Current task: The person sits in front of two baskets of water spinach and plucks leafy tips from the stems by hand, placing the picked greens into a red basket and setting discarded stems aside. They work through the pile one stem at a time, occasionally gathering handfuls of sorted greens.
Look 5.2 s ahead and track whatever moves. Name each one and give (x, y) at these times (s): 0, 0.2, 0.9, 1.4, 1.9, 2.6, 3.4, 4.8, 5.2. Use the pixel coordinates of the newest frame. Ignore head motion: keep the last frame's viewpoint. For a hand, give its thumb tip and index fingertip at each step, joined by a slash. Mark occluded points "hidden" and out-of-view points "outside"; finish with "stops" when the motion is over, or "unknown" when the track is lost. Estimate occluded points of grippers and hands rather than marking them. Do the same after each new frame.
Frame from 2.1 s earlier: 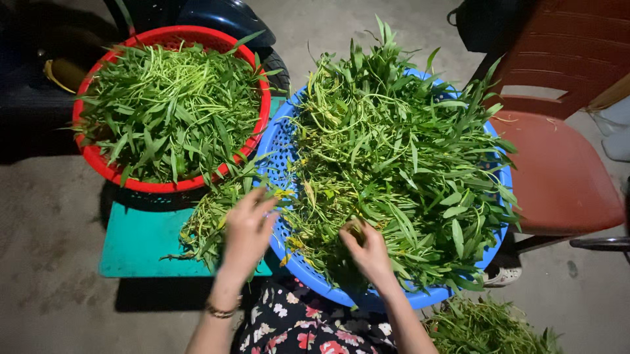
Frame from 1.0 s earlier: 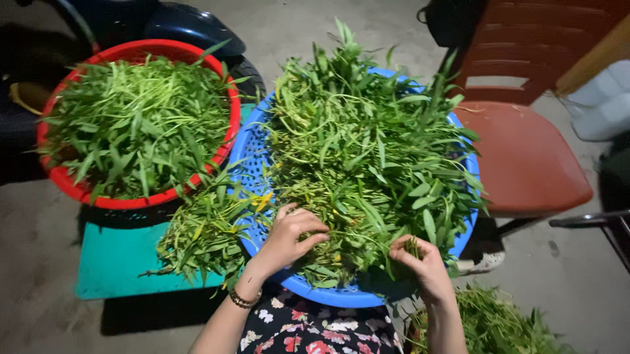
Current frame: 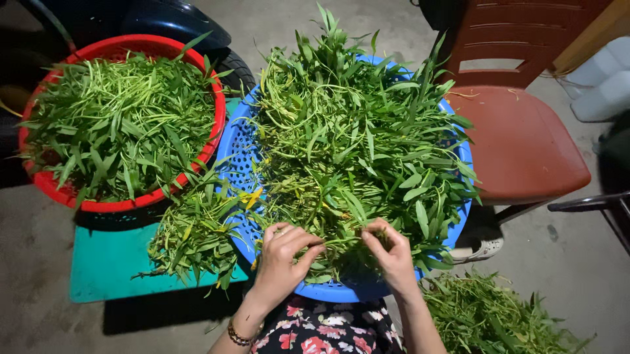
handful of water spinach tips: (377, 246) (359, 256) (365, 258) (363, 256) (360, 251) (357, 253) (385, 243) (357, 256) (352, 258)
left hand: (323, 248)/(320, 245) (326, 247)/(322, 244) (347, 254)/(351, 244) (337, 233)/(340, 225) (346, 256)/(339, 253) (342, 243)/(344, 237) (242, 231)/(234, 221) (304, 259)/(308, 251) (309, 265)/(310, 260)
right hand: (360, 236)/(360, 233) (348, 253)/(344, 241) (372, 239)/(366, 242) (372, 232)/(364, 234) (369, 225)/(363, 223) (361, 234)/(355, 233) (398, 212)/(389, 208) (353, 258)/(345, 237) (339, 252)/(337, 247)

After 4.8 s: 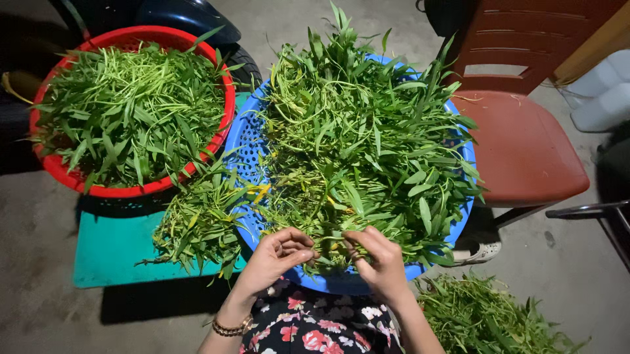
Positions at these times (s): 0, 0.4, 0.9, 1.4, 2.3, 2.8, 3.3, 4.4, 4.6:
handful of water spinach tips: (359, 252) (354, 254) (415, 261) (382, 255) (330, 249) (377, 240) (366, 256) (400, 257) (398, 254)
leafy water spinach stem: hidden hidden hidden (315, 213) (306, 232) hidden hidden hidden hidden
left hand: (307, 253)/(311, 245) (312, 260)/(313, 255) (249, 226)/(243, 214) (292, 234)/(293, 228) (288, 251)/(297, 240) (204, 214)/(192, 186) (345, 231)/(341, 223) (224, 201)/(219, 194) (215, 205)/(190, 183)
right hand: (356, 253)/(349, 232) (342, 247)/(340, 242) (424, 234)/(414, 241) (361, 254)/(360, 247) (323, 256)/(315, 237) (387, 207)/(378, 211) (374, 216)/(365, 223) (432, 239)/(419, 248) (414, 253)/(411, 258)

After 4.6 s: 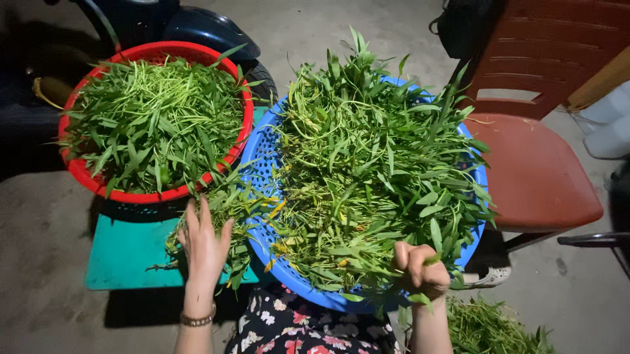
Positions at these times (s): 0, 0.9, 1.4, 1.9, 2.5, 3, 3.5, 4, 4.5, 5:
handful of water spinach tips: (406, 275) (330, 216) (156, 116) (156, 88) hidden hidden hidden hidden hidden hidden
left hand: (227, 216)/(205, 194) (326, 237)/(331, 219) (152, 141)/(148, 102) (198, 88)/(164, 55) (149, 126)/(147, 113) (305, 246)/(307, 240) (301, 255)/(300, 234) (313, 261)/(314, 248) (320, 264)/(321, 258) (315, 254)/(315, 248)
right hand: (423, 276)/(419, 280) (366, 196)/(338, 185) (348, 186)/(363, 154) (345, 184)/(360, 154) (351, 186)/(364, 156) (407, 275)/(405, 268) (388, 275)/(386, 270) (372, 285)/(375, 272) (372, 267)/(368, 248) (358, 268)/(354, 250)

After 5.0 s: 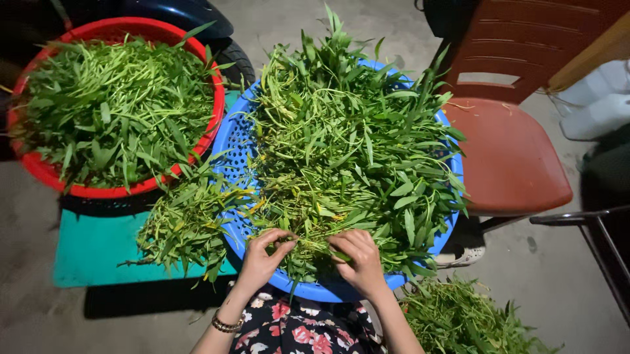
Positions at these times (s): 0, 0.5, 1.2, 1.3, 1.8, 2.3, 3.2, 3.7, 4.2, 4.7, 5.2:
pile of yellowish water spinach stems and leaves: (190, 220) (190, 220) (190, 220) (190, 220) (190, 220) (190, 220) (194, 215) (195, 205) (144, 239) (88, 317) (135, 337)
small bunch of water spinach sprigs: (320, 247) (336, 231) (371, 242) (367, 244) (343, 246) (359, 243) (353, 252) (356, 257) (338, 252) (303, 243) (317, 235)
left hand: (293, 243)/(293, 237) (297, 240)/(296, 235) (195, 217)/(178, 195) (212, 216)/(201, 199) (333, 254)/(330, 246) (237, 218)/(237, 213) (230, 242)/(201, 182) (204, 215)/(195, 192) (141, 249)/(132, 227) (100, 323)/(41, 307) (93, 275)/(86, 276)
right hand: (335, 257)/(331, 239) (346, 229)/(339, 223) (393, 221)/(385, 215) (385, 217)/(377, 210) (355, 232)/(355, 225) (377, 231)/(375, 229) (367, 232)/(364, 230) (371, 237)/(368, 233) (346, 227)/(342, 225) (309, 218)/(306, 215) (325, 209)/(321, 206)

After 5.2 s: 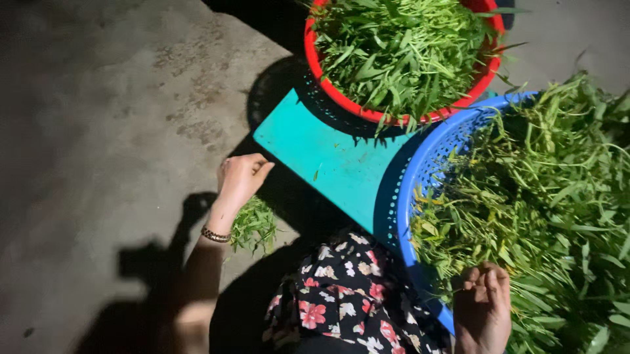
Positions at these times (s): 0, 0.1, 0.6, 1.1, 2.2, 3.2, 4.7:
small bunch of water spinach sprigs: (463, 287) (479, 294) outside (479, 342) (472, 316) (523, 326) (467, 281)
left hand: (272, 165)/(266, 162) (292, 166)/(285, 167) (424, 224)/(428, 220) (424, 233)/(424, 214) (416, 210)/(416, 205) (427, 227)/(426, 222) (398, 241)/(402, 229)
right hand: (494, 273)/(490, 267) (513, 286)/(510, 281) (527, 353)/(526, 351) (496, 331)/(496, 326) (463, 297)/(465, 290) (529, 307)/(531, 302) (505, 276)/(498, 265)

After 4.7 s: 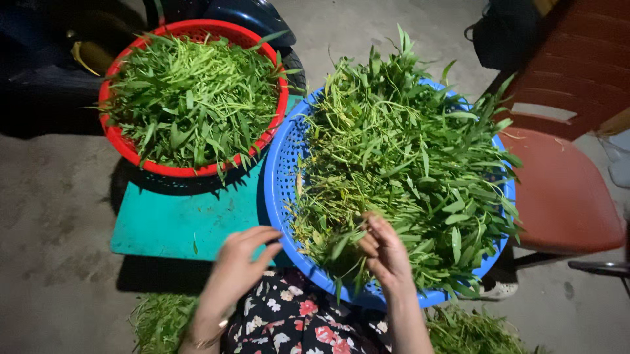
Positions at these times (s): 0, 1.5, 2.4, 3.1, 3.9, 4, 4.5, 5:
small bunch of water spinach sprigs: (354, 241) (379, 268) (370, 265) (349, 272) (391, 279) (389, 287) (391, 282) (391, 279)
left hand: (277, 248)/(277, 236) (333, 257)/(330, 252) (359, 262)/(360, 247) (330, 266)/(328, 259) (280, 228)/(281, 221) (305, 209)/(304, 205) (296, 221)/(288, 217) (329, 199)/(327, 194)
right hand: (374, 220)/(367, 215) (374, 265)/(373, 241) (372, 264)/(367, 252) (346, 277)/(345, 260) (395, 259)/(390, 260) (399, 261)/(394, 261) (399, 256)/(393, 258) (390, 263)/(383, 263)

